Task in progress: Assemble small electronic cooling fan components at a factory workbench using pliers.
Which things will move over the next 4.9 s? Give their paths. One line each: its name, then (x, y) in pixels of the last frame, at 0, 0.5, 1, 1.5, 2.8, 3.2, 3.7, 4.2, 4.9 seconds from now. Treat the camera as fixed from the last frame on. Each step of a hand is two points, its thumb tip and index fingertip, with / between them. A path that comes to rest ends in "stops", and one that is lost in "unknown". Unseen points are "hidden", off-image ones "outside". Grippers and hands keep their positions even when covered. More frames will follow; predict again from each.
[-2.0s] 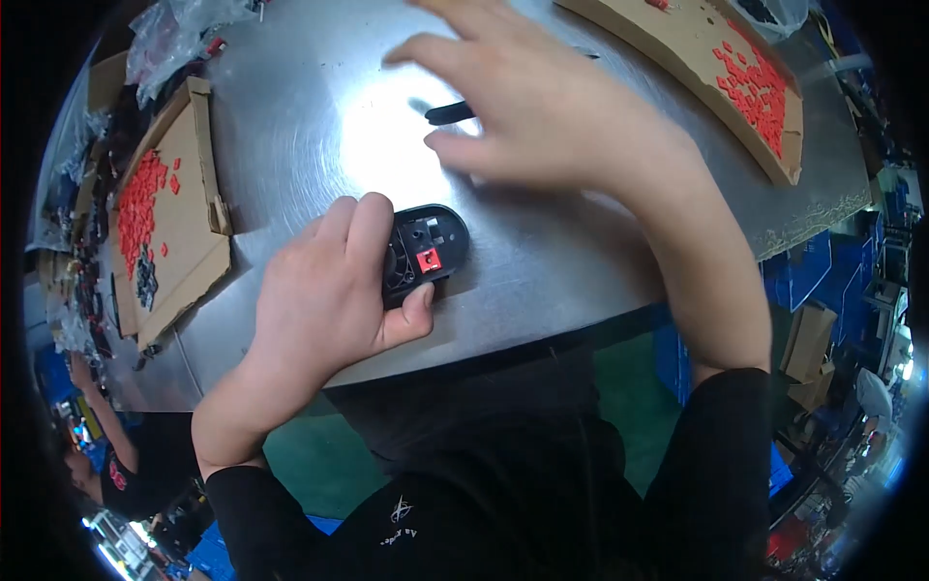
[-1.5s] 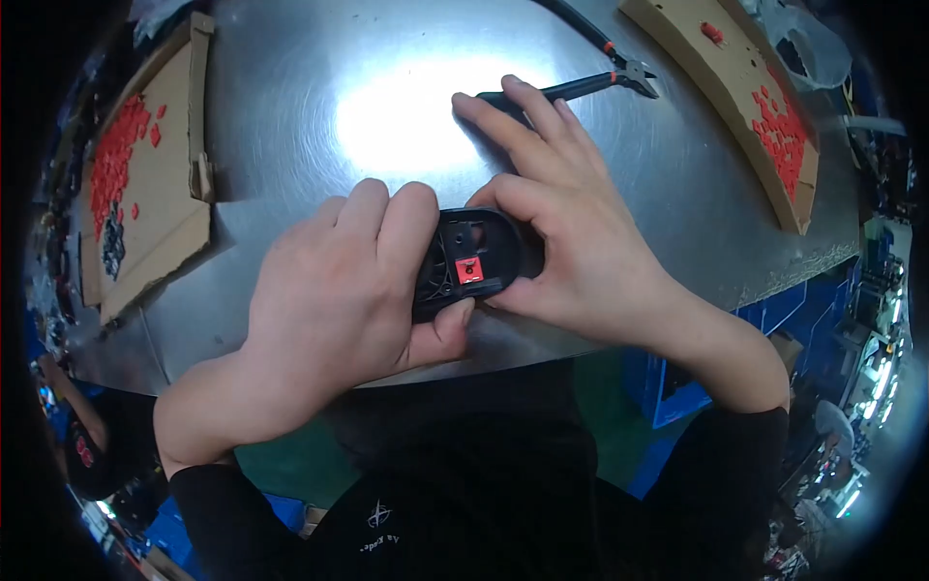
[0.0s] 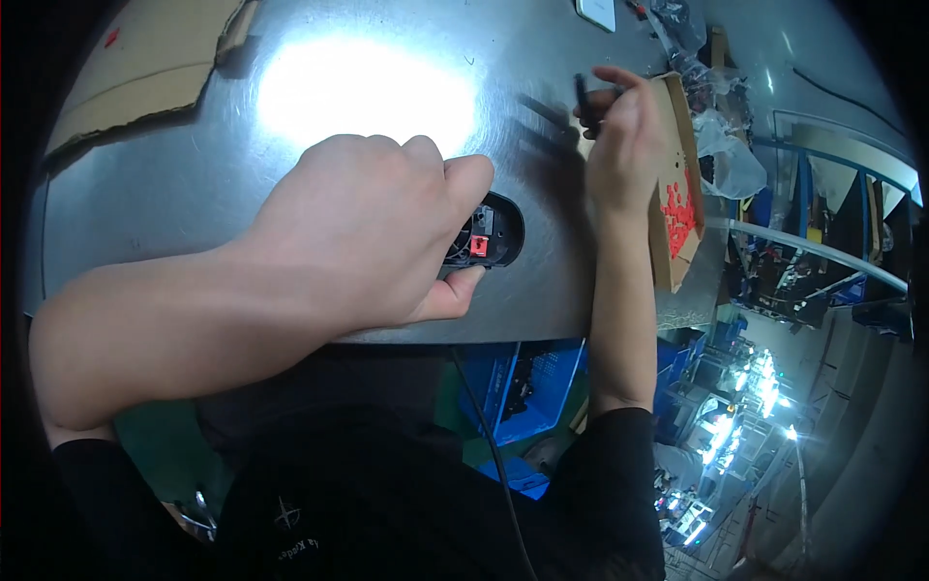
black-handled cutting pliers: (592, 107) (609, 269) (597, 272) (627, 298) (622, 271) (634, 268) (714, 216) (643, 166) (591, 138)
black oval fan housing: (467, 235) (472, 236) (482, 238) (485, 241) (465, 230) (462, 233) (430, 227) (403, 235) (418, 96)
small red square cap: (478, 245) (487, 244) (496, 261) (495, 265) (465, 246) (462, 253) (412, 238) (365, 255) (335, 110)
left hand: (450, 258)/(424, 191) (454, 252)/(426, 196) (442, 272)/(430, 197) (438, 274)/(428, 196) (449, 254)/(420, 193) (448, 255)/(424, 192) (431, 259)/(421, 188) (408, 263)/(407, 181) (504, 189)/(458, 62)
right hand: (609, 90)/(599, 62) (806, 329)/(712, 259) (786, 370)/(685, 287) (776, 411)/(684, 291) (784, 335)/(691, 242) (789, 281)/(648, 190) (744, 225)/(667, 108) (588, 96)/(619, 46) (521, 170)/(517, 108)

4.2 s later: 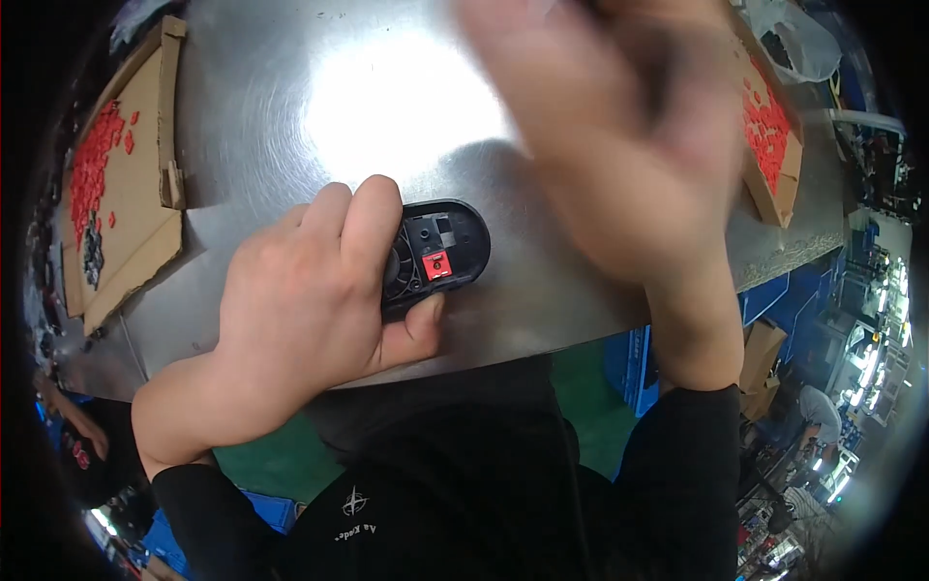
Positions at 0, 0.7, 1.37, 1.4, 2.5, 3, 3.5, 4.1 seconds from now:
black-handled cutting pliers: (598, 71) (574, 57) stops
black oval fan housing: (415, 259) (297, 163) (306, 191) (305, 194) (309, 169) (333, 112) (337, 137) (337, 137)
red switch with metal pins: hidden (361, 185) (378, 213) (377, 214) (417, 145) (425, 104) (423, 102) (434, 101)
small red square cap: (437, 264) (324, 163) hidden hidden (283, 309) stops
left hand: (408, 296)/(366, 222) (336, 252)/(297, 114) (355, 315)/(273, 87) (357, 313)/(264, 97) (257, 152)/(285, 64) (347, 131)/(322, 88) (101, 140)/(100, 133) (164, 78)/(155, 73)
right hand: (385, 56)/outside (419, 179)/(371, 114) (388, 256)/(378, 209) (391, 256)/(382, 210) (418, 172)/(410, 162) (422, 123)/(409, 123) (423, 117)/(413, 117) (420, 123)/(420, 120)

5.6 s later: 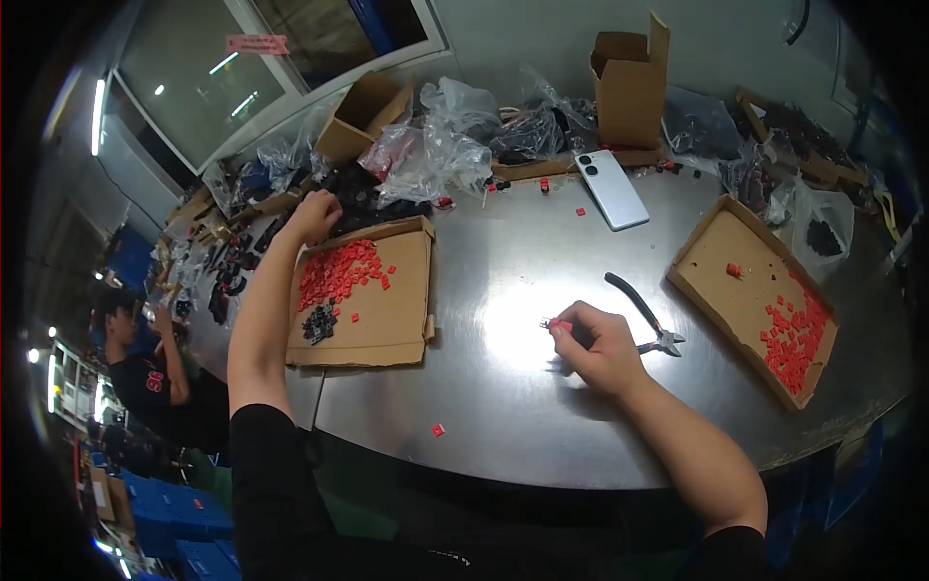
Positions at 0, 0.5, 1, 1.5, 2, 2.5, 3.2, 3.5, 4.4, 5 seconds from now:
black oval fan housing: hidden (340, 204) (508, 310) (532, 358) (544, 366) (536, 388) (539, 371) (535, 375) (536, 366) (541, 384)
red switch with metal pins: (559, 325) (556, 321) (570, 317) (602, 322) (573, 353) (566, 364) (569, 368) (567, 375) hidden hidden
left hand: (341, 222)/(340, 217) (343, 224)/(343, 208) (480, 301)/(497, 275) (510, 352)/(521, 333) (538, 389)/(541, 351) (538, 393)/(559, 346) (531, 399)/(548, 339) (536, 407)/(547, 344) (530, 393)/(543, 354) (529, 413)/(549, 379)
right hand: (556, 331)/(557, 332) (552, 327)/(554, 330) (566, 323)/(561, 323) (591, 326)/(588, 331) (567, 363)/(569, 346) (569, 374)/(568, 357) (558, 378)/(563, 378) (554, 380)/(558, 375) (564, 371)/(557, 374) (564, 393)/(559, 373)

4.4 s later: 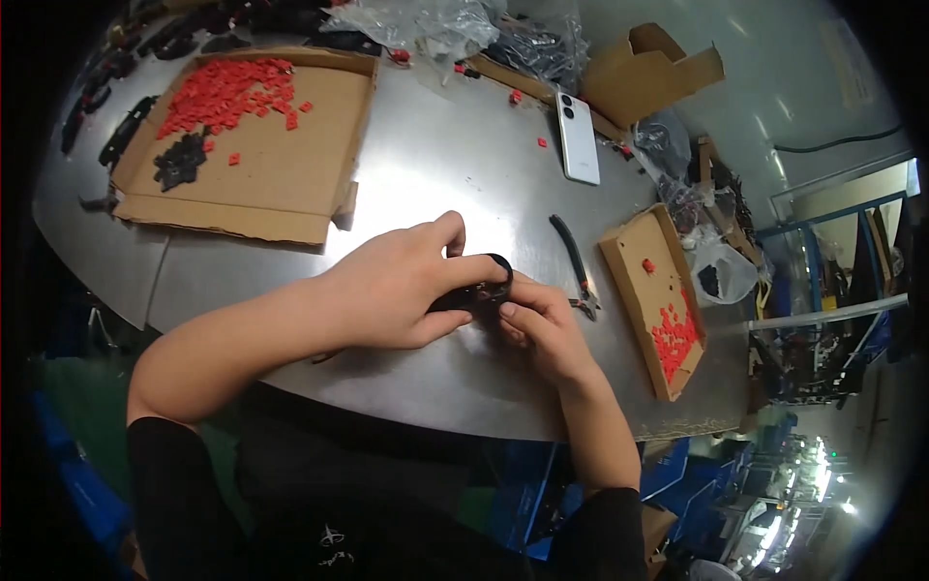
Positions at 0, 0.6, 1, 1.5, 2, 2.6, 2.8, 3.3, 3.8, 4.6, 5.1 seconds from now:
black oval fan housing: (470, 290) (468, 312) (479, 336) (469, 352) (484, 343) (486, 335) (484, 340) (477, 342) stops
left hand: (462, 322)/(495, 281) (449, 345)/(486, 310) (448, 358)/(489, 337) (450, 364)/(484, 339) (450, 357)/(485, 331) (456, 351)/(497, 326) (458, 360)/(492, 335) (452, 356)/(488, 330) (448, 357)/(489, 326) (449, 357)/(480, 332) (450, 354)/(480, 330)
right hand: (501, 305)/(483, 303) (499, 330)/(482, 302) (490, 362)/(496, 316) (480, 365)/(489, 328) (534, 347)/(533, 302) (400, 392)/(377, 375) (490, 391)/(481, 379) (508, 373)/(522, 353) (504, 358)/(499, 342) (505, 356)/(498, 343) (518, 355)/(513, 344)

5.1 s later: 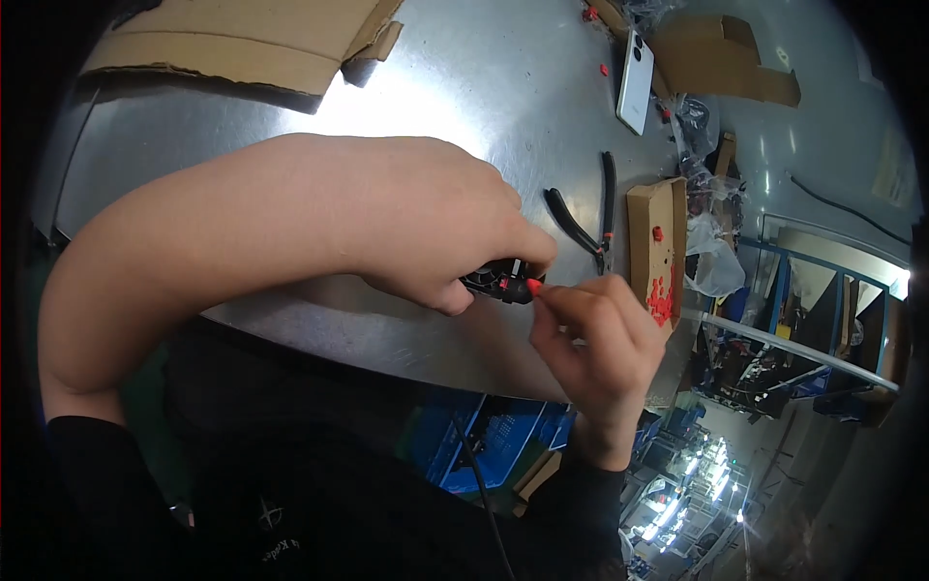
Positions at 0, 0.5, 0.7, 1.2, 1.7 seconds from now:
small red square cap: (534, 288) (511, 282) (516, 278) (507, 286) hidden
right hand: (544, 304)/(551, 293) (532, 303)/(531, 291) (536, 300)/(538, 285) (545, 328)/(532, 303) (525, 332)/(514, 297)

